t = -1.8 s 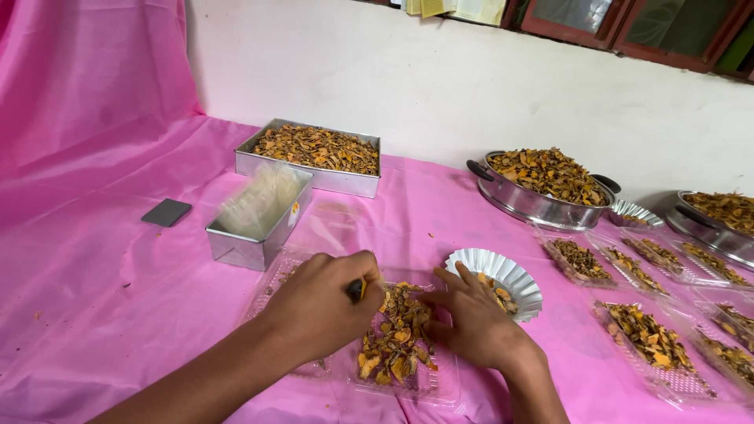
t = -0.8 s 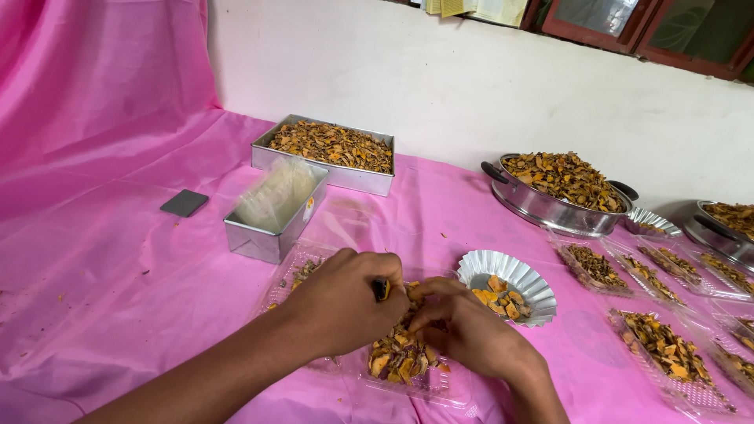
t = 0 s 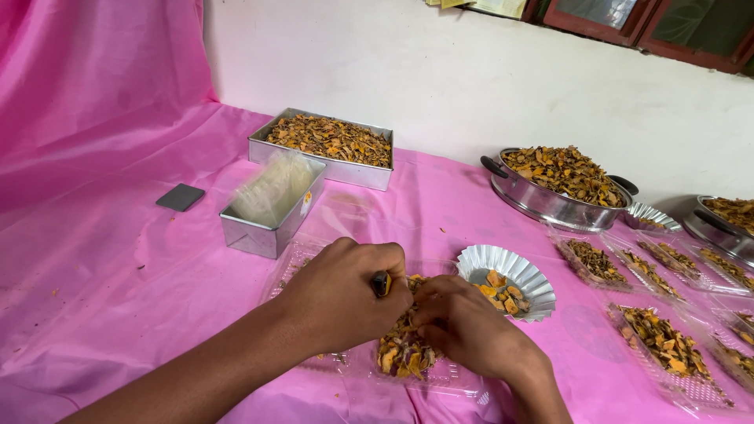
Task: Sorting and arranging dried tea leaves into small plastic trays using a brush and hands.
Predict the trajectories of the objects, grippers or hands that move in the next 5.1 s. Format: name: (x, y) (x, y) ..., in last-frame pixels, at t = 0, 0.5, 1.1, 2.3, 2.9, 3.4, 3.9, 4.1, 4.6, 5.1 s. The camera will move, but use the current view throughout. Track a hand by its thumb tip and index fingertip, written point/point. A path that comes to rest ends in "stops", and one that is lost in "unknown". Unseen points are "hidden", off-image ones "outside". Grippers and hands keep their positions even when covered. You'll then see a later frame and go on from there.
yellow and black paintbrush: (388, 286) (387, 278) (405, 270) (404, 277) (393, 273) (405, 277) (399, 273) (412, 269) (393, 266) (392, 274)
dried orange leaf piece: hidden (425, 303) (440, 276) hidden hidden hidden hidden hidden hidden hidden
dried orange leaf piece: hidden hidden hidden hidden (434, 306) (455, 257) (461, 266) (480, 268) hidden hidden
left hand: (391, 286)/(387, 299) (393, 278)/(386, 292) (413, 265)/(420, 282) (407, 274)/(414, 289) (400, 270)/(399, 286) (414, 269)/(412, 289) (404, 263)/(408, 288) (412, 260)/(421, 276) (398, 260)/(401, 278) (400, 273)/(396, 289)
right hand: (425, 331)/(415, 334) (435, 304)/(425, 305) (448, 273)/(439, 270) (423, 345)/(410, 338) (447, 306)/(430, 301) (458, 269)/(455, 268) (467, 274)/(459, 271) (482, 275)/(473, 273) (444, 334)/(424, 320) (433, 340)/(429, 338)

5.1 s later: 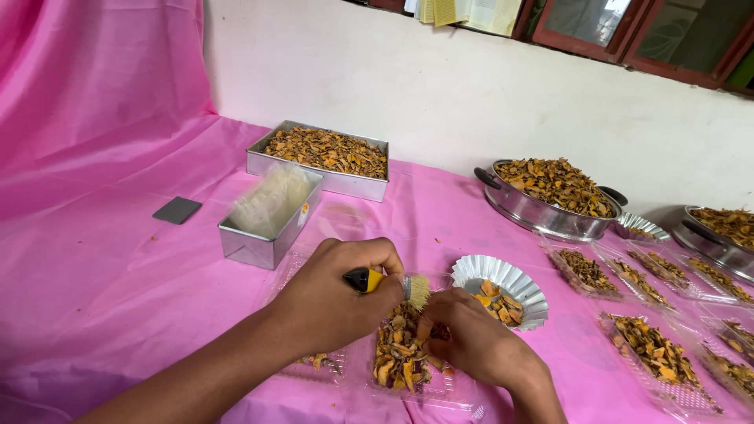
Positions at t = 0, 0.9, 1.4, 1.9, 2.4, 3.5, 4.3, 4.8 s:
yellow and black paintbrush: (388, 284) (405, 289) (403, 287) (395, 288) (390, 281) (398, 283) (395, 265) (389, 271)
dried orange leaf piece: hidden (445, 282) (449, 277) (474, 283) hidden hidden hidden hidden
dried orange leaf piece: hidden hidden hidden hidden hidden (454, 294) (462, 286) (496, 273)
left hand: (395, 282)/(392, 298) (412, 293)/(403, 303) (415, 286)/(410, 299) (404, 285)/(402, 302) (399, 278)/(396, 292) (408, 280)/(414, 299) (402, 253)/(406, 275) (389, 258)/(399, 272)
right hand: (429, 350)/(425, 347) (447, 283)/(438, 277) (455, 276)/(446, 274) (485, 283)/(474, 277) (427, 363)/(403, 333) (457, 296)/(455, 296) (462, 292)/(454, 286) (503, 276)/(493, 278)

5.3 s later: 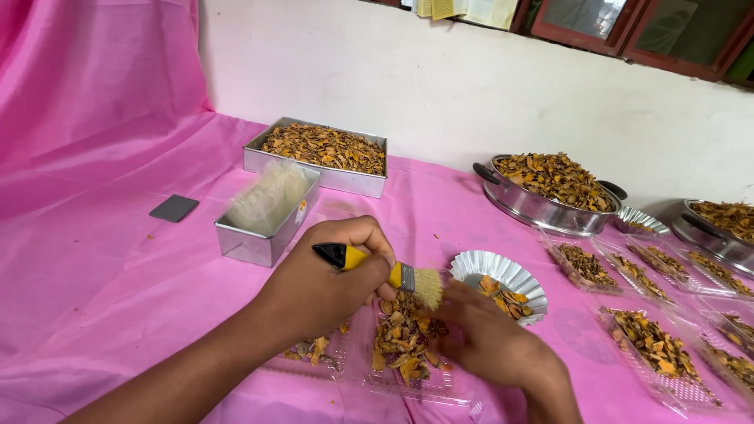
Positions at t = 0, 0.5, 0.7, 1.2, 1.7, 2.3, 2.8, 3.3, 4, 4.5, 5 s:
yellow and black paintbrush: (379, 270) (367, 253) (340, 224) (388, 281) (404, 287) (392, 281) (382, 279) (388, 287) (374, 276) (391, 270) (382, 269)
dried orange leaf piece: hidden hidden hidden (441, 286) (453, 283) (446, 285) (502, 281) hidden hidden hidden hidden
dried orange leaf piece: hidden hidden hidden hidden hidden hidden hidden hidden (422, 297) (437, 284) hidden
left hand: (381, 263)/(389, 276) (371, 248)/(380, 262) (358, 209)/(364, 227) (398, 279)/(394, 296) (410, 289)/(407, 304) (399, 277)/(392, 294) (387, 277)/(385, 292) (392, 286)/(390, 303) (385, 273)/(375, 289) (392, 265)/(399, 282) (388, 266)/(392, 281)
right hand: (429, 348)/(414, 311) (414, 377)/(388, 361) (410, 365)/(406, 363) (441, 298)/(435, 293) (445, 290)/(434, 284) (444, 288)/(436, 288) (503, 285)/(499, 295) (434, 342)/(406, 324) (425, 300)/(420, 305) (446, 283)/(437, 276) (531, 274)/(540, 264)

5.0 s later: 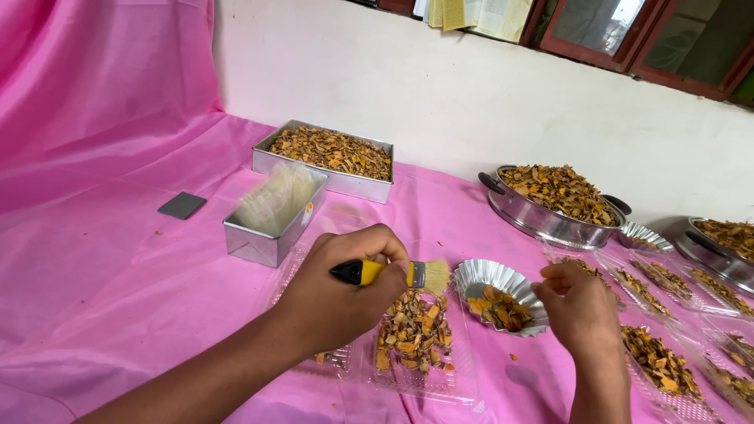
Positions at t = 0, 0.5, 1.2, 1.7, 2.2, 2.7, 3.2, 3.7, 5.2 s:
yellow and black paintbrush: (390, 274) (387, 277) (388, 277) (396, 283) (397, 293) (375, 281) (388, 296) (388, 287) (409, 275)
dried orange leaf piece: hidden hidden (462, 290) (475, 300) (479, 302) (485, 304) hidden hidden hidden
left hand: (395, 271)/(399, 287) (395, 273)/(396, 289) (396, 272)/(398, 289) (395, 261)/(398, 283) (400, 277)/(406, 296) (385, 277)/(375, 294) (400, 298)/(393, 314) (394, 289)/(397, 302) (416, 263)/(421, 282)
right hand: (536, 285)/(544, 276) (386, 372)/(382, 375) (466, 292)/(461, 287) (477, 300)/(466, 289) (486, 300)/(479, 293) (463, 312)/(457, 291) (440, 325)/(441, 332) (443, 322)/(437, 331) (473, 280)/(463, 270)

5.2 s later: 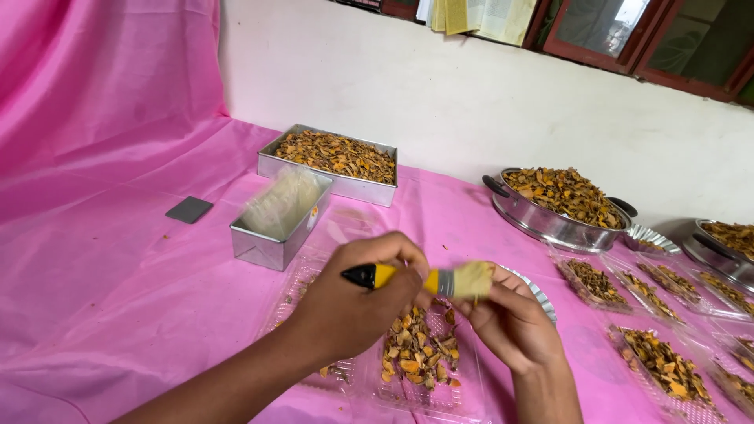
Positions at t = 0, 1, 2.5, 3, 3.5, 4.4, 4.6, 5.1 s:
yellow and black paintbrush: (416, 279) (402, 300) (394, 302) (394, 299) (408, 301) (410, 274) (402, 280) (400, 269)
dried orange leaf piece: hidden hidden hidden (429, 310) (440, 299) (456, 276) (455, 270) (488, 282)
left hand: (422, 268)/(427, 286) (405, 300)/(409, 317) (401, 302)/(379, 316) (403, 299)/(387, 315) (426, 304)/(409, 315) (418, 267)/(415, 288) (414, 272)/(408, 292) (401, 260)/(410, 273)
right hand: (478, 284)/(468, 274) (442, 342)/(418, 315) (435, 344)/(415, 346) (436, 318)/(423, 310) (439, 310)/(432, 292) (457, 283)/(456, 268) (459, 280)/(458, 266) (484, 289)/(486, 277)

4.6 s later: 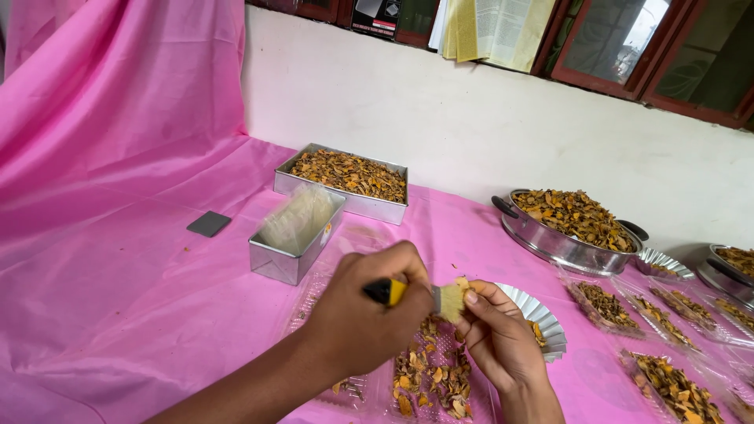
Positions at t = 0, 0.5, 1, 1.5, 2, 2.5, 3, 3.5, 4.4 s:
yellow and black paintbrush: (412, 296) (411, 286) (411, 301) (417, 332) (410, 318) (406, 317) (404, 316) (405, 317) (403, 294)
dried orange leaf piece: (463, 289) (495, 301) hidden hidden hidden hidden hidden hidden hidden
left hand: (423, 289)/(418, 308) (411, 276)/(420, 290) (414, 288)/(414, 307) (425, 335)/(407, 347) (424, 317)/(406, 330) (414, 318)/(406, 333) (415, 316)/(403, 329) (414, 315)/(401, 329) (414, 290)/(401, 307)
right hand: (467, 299)/(466, 284) (492, 308)/(494, 296) (534, 316)/(531, 304) (463, 390)/(453, 385) (451, 382)/(425, 362) (442, 392)/(439, 389) (445, 381)/(437, 385) (432, 393)/(435, 391) (456, 311)/(450, 306)

